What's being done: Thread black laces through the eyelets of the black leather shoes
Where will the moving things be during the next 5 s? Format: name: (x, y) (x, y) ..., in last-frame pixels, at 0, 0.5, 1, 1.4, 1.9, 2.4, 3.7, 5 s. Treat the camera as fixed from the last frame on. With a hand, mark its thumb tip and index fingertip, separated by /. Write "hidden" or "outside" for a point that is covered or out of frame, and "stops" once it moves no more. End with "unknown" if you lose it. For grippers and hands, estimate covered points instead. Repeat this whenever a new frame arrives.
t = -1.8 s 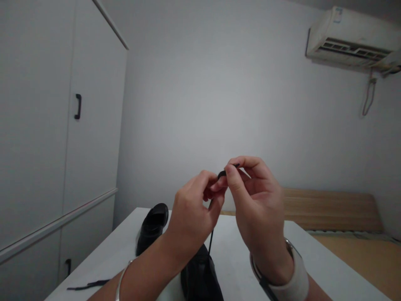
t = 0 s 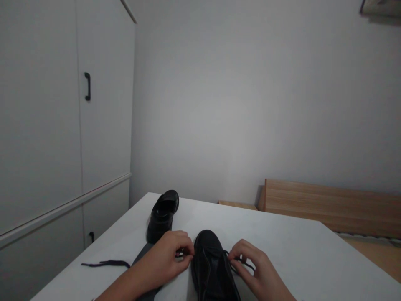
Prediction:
black shoelace: (213, 254) (212, 258) (213, 256) (214, 254) hidden hidden (227, 242) (212, 255)
left hand: (187, 258)/(194, 262) (185, 264)/(187, 268) (190, 263)/(195, 270) (196, 257)/(206, 258) (203, 268)/(211, 261) unknown
right hand: (232, 257)/(229, 265) (231, 258)/(228, 266) (232, 260)/(228, 269) (231, 270)/(217, 262) (233, 272)/(215, 258) (221, 257)/(207, 248) (265, 212)/(263, 204) (236, 265)/(229, 272)

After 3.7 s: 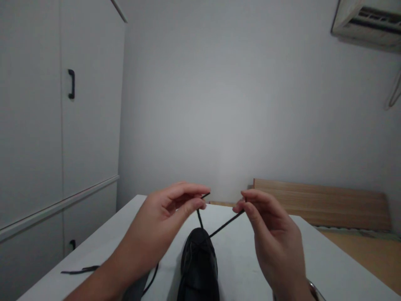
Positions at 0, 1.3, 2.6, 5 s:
black shoelace: (210, 232) (200, 250) (200, 253) (208, 266)
left hand: (205, 200)/(208, 194) (182, 254)/(187, 261) (184, 272)/(199, 265) (203, 265)/(213, 257)
right hand: (245, 204)/(243, 197) (222, 258)/(216, 265) (220, 274)/(201, 265) (218, 267)/(216, 262)

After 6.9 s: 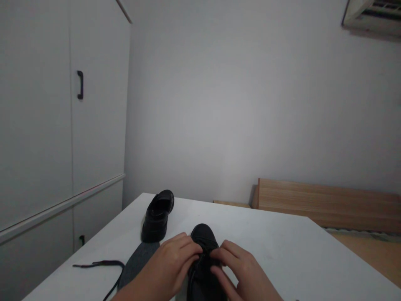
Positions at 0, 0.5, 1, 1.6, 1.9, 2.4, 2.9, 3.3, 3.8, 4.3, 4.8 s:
black leather shoe: (205, 266) (206, 270) (204, 277) stops
black shoelace: (206, 252) (207, 253) (208, 255) (209, 266) (212, 259) (206, 259) (210, 257) (204, 258) (207, 267) (213, 259) (211, 264)
left hand: (194, 256)/(204, 260) (193, 264)/(203, 269) (193, 235)/(195, 239) (212, 266)/(221, 274) (213, 259)/(214, 260) (210, 255)/(208, 261) (206, 268)/(217, 269) (192, 255)/(187, 260) (208, 274)/(207, 271) (206, 261)/(208, 265) (201, 271)/(206, 273)
right hand: (218, 271)/(207, 262) (222, 270)/(209, 268) (240, 244)/(232, 247) (216, 273)/(210, 268) (219, 258)/(214, 261) (218, 281)/(213, 290) (210, 259)/(208, 263) (222, 252)/(228, 260) (209, 270)/(211, 277) (222, 258)/(217, 261) (217, 265)/(213, 270)

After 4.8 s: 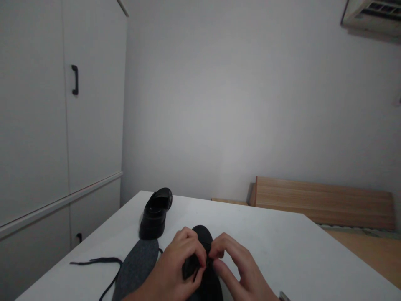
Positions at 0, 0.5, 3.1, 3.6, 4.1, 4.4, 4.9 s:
black leather shoe: (155, 214) (155, 214) (155, 214) (155, 214) (155, 214) (155, 214) (197, 297)
black shoelace: (208, 259) (206, 253) (259, 229) stops
gray felt insole: (135, 269) (135, 269) (135, 269) (135, 269) (136, 290) (202, 264) (250, 266)
left hand: (198, 267)/(203, 269) (198, 260)/(206, 272) (158, 255)/(159, 241) (144, 236)/(140, 223) (154, 222)/(153, 215) (178, 229)/(173, 222) (183, 275)/(203, 241)
right hand: (214, 260)/(210, 265) (206, 255)/(202, 258) unknown

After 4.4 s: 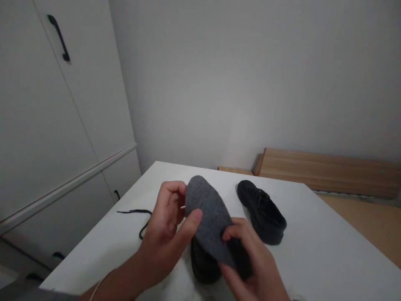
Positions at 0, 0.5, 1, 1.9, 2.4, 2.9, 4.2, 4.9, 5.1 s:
black leather shoe: (204, 263) (207, 235) (207, 228) (205, 228) (206, 223) (208, 216) (208, 228) (208, 216) (208, 216)
black shoelace: (143, 219) (143, 219) (143, 219) (143, 219) (143, 219) (143, 219) (155, 220) (183, 234) (191, 208)
gray felt insole: (213, 224) (249, 225) (224, 232) (212, 240) hidden hidden hidden hidden hidden
left hand: (196, 206)/(191, 200) (198, 225)/(212, 205) (194, 224)/(199, 188) (195, 223)/(199, 191) (195, 223)/(201, 189) (194, 226)/(209, 205) (140, 209)/(139, 214) (194, 206)/(192, 211) (198, 196)/(199, 199)
right hand: (225, 254)/(222, 241) (256, 249)/(254, 242) (220, 230)/(222, 240) (204, 227)/(203, 220) (201, 233)/(194, 220) (204, 235)/(199, 232) (227, 228)/(211, 222) (198, 205)/(195, 204) (212, 190)/(209, 194)

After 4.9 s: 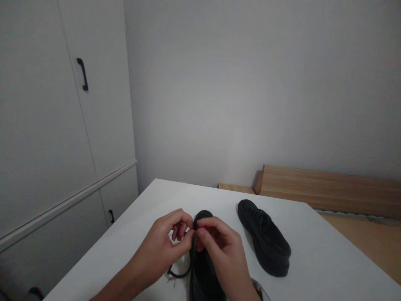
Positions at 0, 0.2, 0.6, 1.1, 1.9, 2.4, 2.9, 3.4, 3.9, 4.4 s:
black leather shoe: (204, 266) (204, 266) (204, 266) (204, 266) (204, 266) (204, 266) (204, 266) (204, 266) (206, 255) (209, 259)
black shoelace: (182, 263) (190, 234) (192, 230) (216, 218) (221, 232) (221, 234) (206, 227) (206, 227) (190, 235) (213, 220)
left hand: (193, 231)/(190, 236) (197, 220)/(197, 223) (193, 201)/(193, 204) (118, 183)/(119, 181) (195, 216)/(194, 221) (191, 227)/(192, 232) (195, 228)/(197, 232) (193, 228)/(203, 222) (201, 231)/(202, 230) (212, 211)/(215, 213)
right hand: (197, 230)/(194, 228) (211, 214)/(208, 218) (236, 199)/(231, 196) (329, 206)/(335, 213) (226, 226)/(227, 232) (226, 228)/(222, 234) (224, 230)/(219, 232) (218, 228)/(215, 225) (218, 222)/(213, 229) (215, 208)/(213, 210)

